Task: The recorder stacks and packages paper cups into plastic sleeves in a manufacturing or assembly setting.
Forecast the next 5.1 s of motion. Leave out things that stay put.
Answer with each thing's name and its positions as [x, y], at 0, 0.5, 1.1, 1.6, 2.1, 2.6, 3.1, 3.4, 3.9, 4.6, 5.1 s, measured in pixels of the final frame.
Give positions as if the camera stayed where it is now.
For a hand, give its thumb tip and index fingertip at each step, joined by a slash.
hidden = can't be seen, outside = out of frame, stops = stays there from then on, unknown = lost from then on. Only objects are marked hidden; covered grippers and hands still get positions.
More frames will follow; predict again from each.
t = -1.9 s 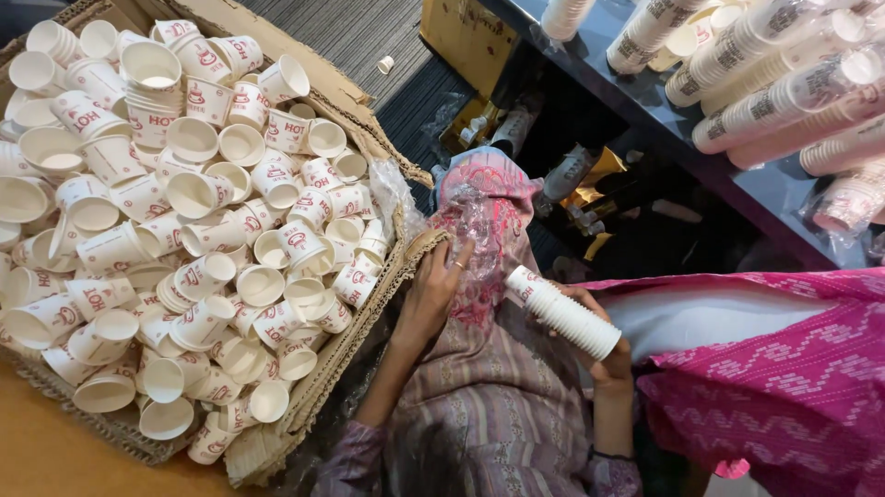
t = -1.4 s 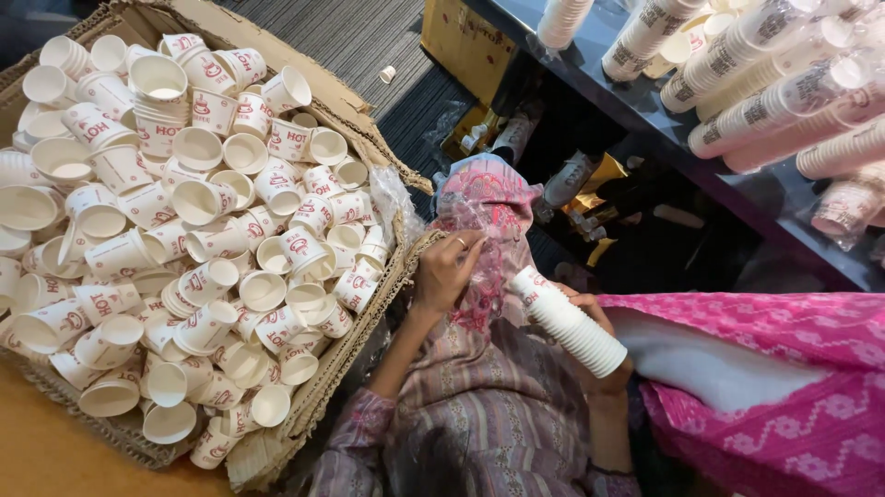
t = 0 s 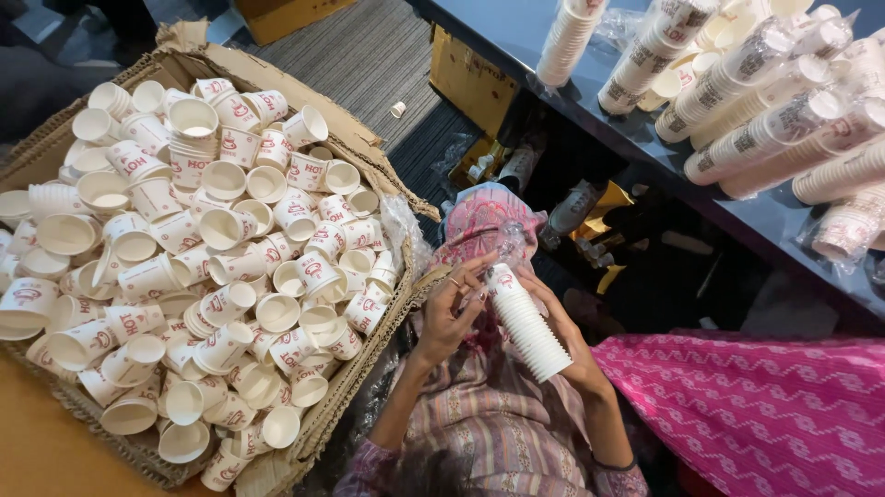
stack of white paper cups: [528, 322] [518, 306] [519, 291] [553, 297] [527, 286] [516, 282] [495, 314] [503, 309] [530, 292] [490, 302] [496, 309]
clear plastic sleeve: [506, 255] [494, 240] [509, 266] [558, 269] [520, 271] [512, 272] [491, 310] [502, 303] [527, 289] [490, 302] [496, 309]
left hand: [483, 296]/[481, 296] [489, 301]/[491, 288] [510, 347]/[521, 330] [511, 346]/[521, 337] [495, 338]/[499, 337] [504, 357]/[525, 346] [511, 365]/[514, 356] [539, 383]/[546, 371] [485, 332]/[476, 327] [504, 340]/[499, 336] [530, 379]/[525, 365]
right hand: [533, 351]/[523, 283] [518, 332]/[530, 281] [530, 325]/[548, 312] [525, 333]/[590, 325] [525, 316]/[547, 300] [545, 321]/[557, 318] [524, 329]/[528, 297] [523, 335]/[518, 302] [549, 306]/[553, 295] [509, 323]/[531, 290] [516, 325]/[530, 297]

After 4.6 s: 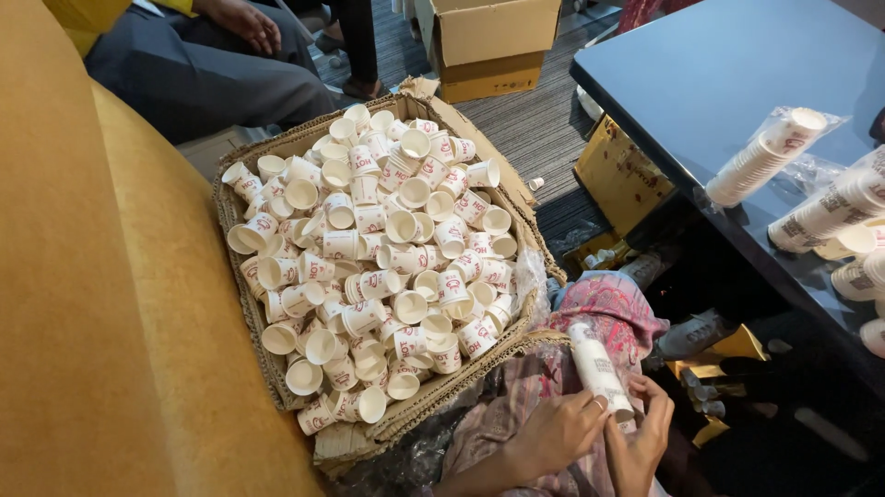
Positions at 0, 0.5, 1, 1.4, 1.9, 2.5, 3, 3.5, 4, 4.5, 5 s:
stack of white paper cups: [600, 376] [606, 384] [583, 369] [590, 343] [853, 322] [868, 275] stops
clear plastic sleeve: [600, 376] [606, 384] [583, 369] [590, 343] [853, 322] [868, 275] stops
stack of white paper cups: hidden hidden hidden hidden hidden hidden hidden hidden [431, 314] [415, 305] [453, 318]
left hand: [605, 418]/[599, 412] [623, 468]/[620, 452] [581, 388]/[600, 365] [580, 385]/[606, 371] [535, 360]/[541, 348] [412, 305]/[411, 292] [415, 331]/[403, 296] [429, 311]/[411, 283] [455, 325]/[437, 286] [425, 310]/[405, 285] [464, 330]/[439, 292]
right hand: [610, 405]/[645, 382] [618, 409]/[643, 387] [607, 409]/[609, 391] [609, 399]/[607, 381] [805, 307]/outside [761, 272]/[833, 279] [430, 320]/[433, 289] [453, 295]/[468, 258] [450, 312]/[469, 278] [472, 336]/[478, 303] [486, 315]/[505, 274]

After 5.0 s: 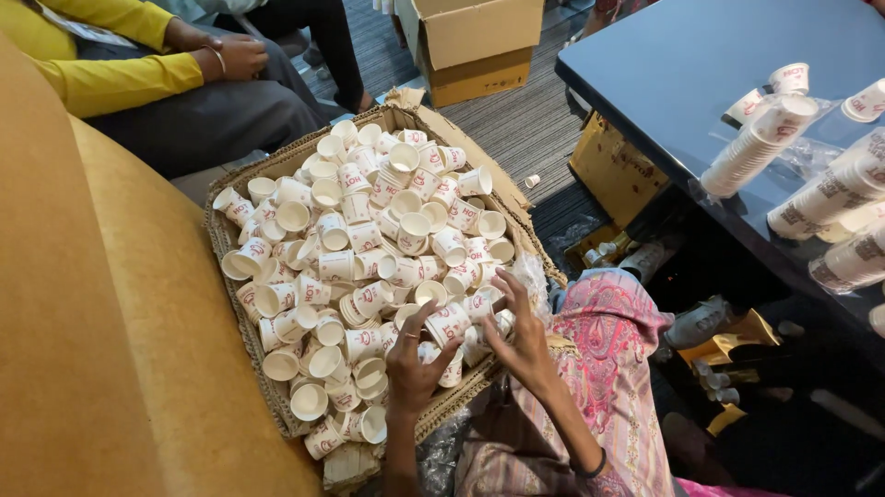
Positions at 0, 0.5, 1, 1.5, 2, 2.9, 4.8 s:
stack of white paper cups: [445, 327] [451, 332] [431, 317] [424, 318] [447, 323] [424, 313] [425, 316]
left hand: [458, 338]/[429, 302] [470, 350]/[442, 307] [448, 331]/[417, 305] [440, 329]/[405, 306] [458, 341]/[429, 306] [438, 329]/[407, 305] [441, 322]/[408, 302]
right hand: [479, 320]/[494, 278] [480, 339]/[460, 318] [458, 348]/[479, 298] [462, 350]/[469, 317] [495, 310]/[509, 285] [467, 354]/[473, 326] [550, 396]/[543, 379]

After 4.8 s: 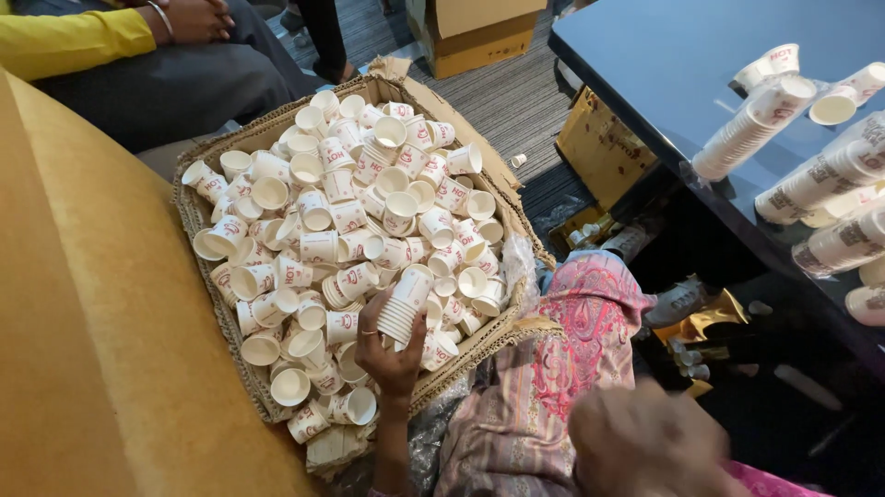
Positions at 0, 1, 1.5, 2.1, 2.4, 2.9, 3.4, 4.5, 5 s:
stack of white paper cups: [404, 306] [407, 314] [420, 310] [391, 305] [406, 307] [432, 314] [423, 312] stops
left hand: [421, 311]/[386, 293] [424, 323]/[392, 296] [434, 322]/[402, 288] [408, 314]/[373, 286] [420, 316]/[391, 288] [445, 330]/[422, 279] [438, 321]/[410, 277] stops
right hand: [533, 385]/[526, 369] [458, 274]/[470, 236] [465, 268]/[469, 256] [430, 288]/[430, 261] [439, 282]/[445, 271] [467, 288]/[467, 256] [457, 275]/[474, 239] [448, 297]/[458, 265] [458, 296]/[466, 257]

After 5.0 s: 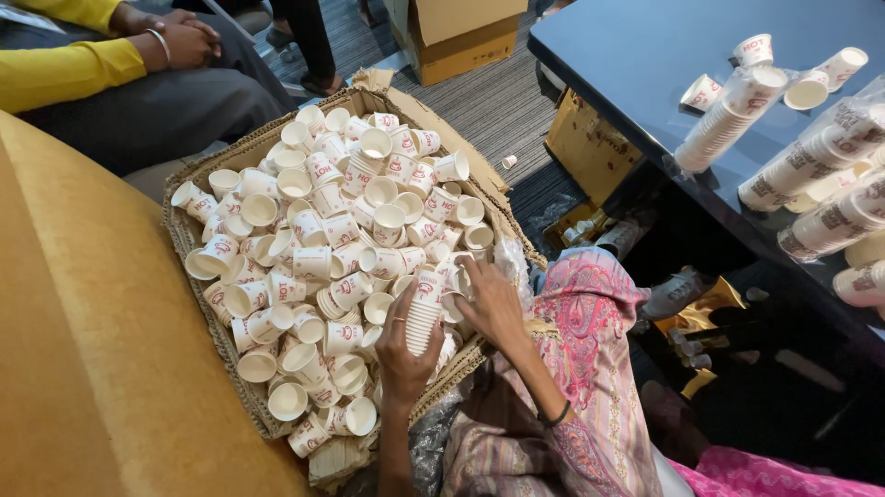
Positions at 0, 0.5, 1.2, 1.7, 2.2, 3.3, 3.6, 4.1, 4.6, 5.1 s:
stack of white paper cups: [423, 312] [423, 315] [441, 324] [423, 317] [382, 310] [437, 320] [421, 310] [422, 310] [443, 312] [437, 335]
left hand: [435, 322]/[411, 280] [436, 325]/[416, 281] [448, 339]/[436, 294] [435, 333]/[400, 282] [399, 319]/[361, 289] [441, 337]/[426, 284] [430, 326]/[407, 280] [430, 328]/[409, 283] [448, 337]/[419, 278] [452, 345]/[424, 280]
right hand: [457, 298]/[464, 259] [478, 288]/[471, 247] [497, 289]/[472, 250] [448, 294]/[430, 262] [460, 292]/[454, 275] [477, 288]/[483, 255] [484, 299]/[482, 276] [469, 293]/[478, 264] [477, 267]/[475, 247] [488, 301]/[480, 272]

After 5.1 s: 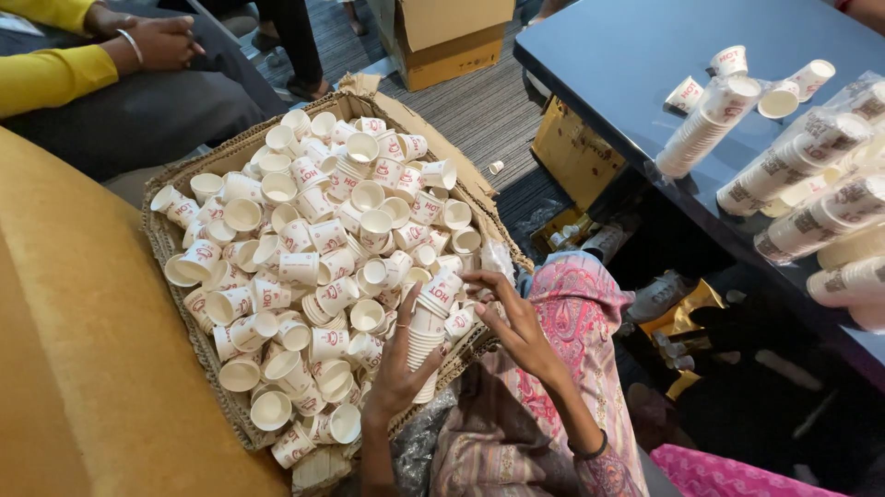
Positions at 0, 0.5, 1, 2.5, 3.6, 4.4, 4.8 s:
stack of white paper cups: [427, 338] [386, 328] [367, 321] [426, 339] [402, 330] [480, 345] [551, 368]
clear plastic sleeve: hidden hidden hidden hidden hidden [588, 279] [600, 336]
left hand: [443, 348]/[413, 283] [384, 325]/[371, 294] [350, 320]/[360, 297] [405, 325]/[418, 297] [382, 324]/[397, 288] [467, 340]/[482, 298] [539, 360]/[544, 319]
right hand: [478, 303]/[470, 275] [468, 373]/[464, 365] [443, 418]/[431, 401] [470, 311]/[458, 279] [433, 438]/[433, 437] [622, 320]/[630, 320] [608, 336]/[604, 323]

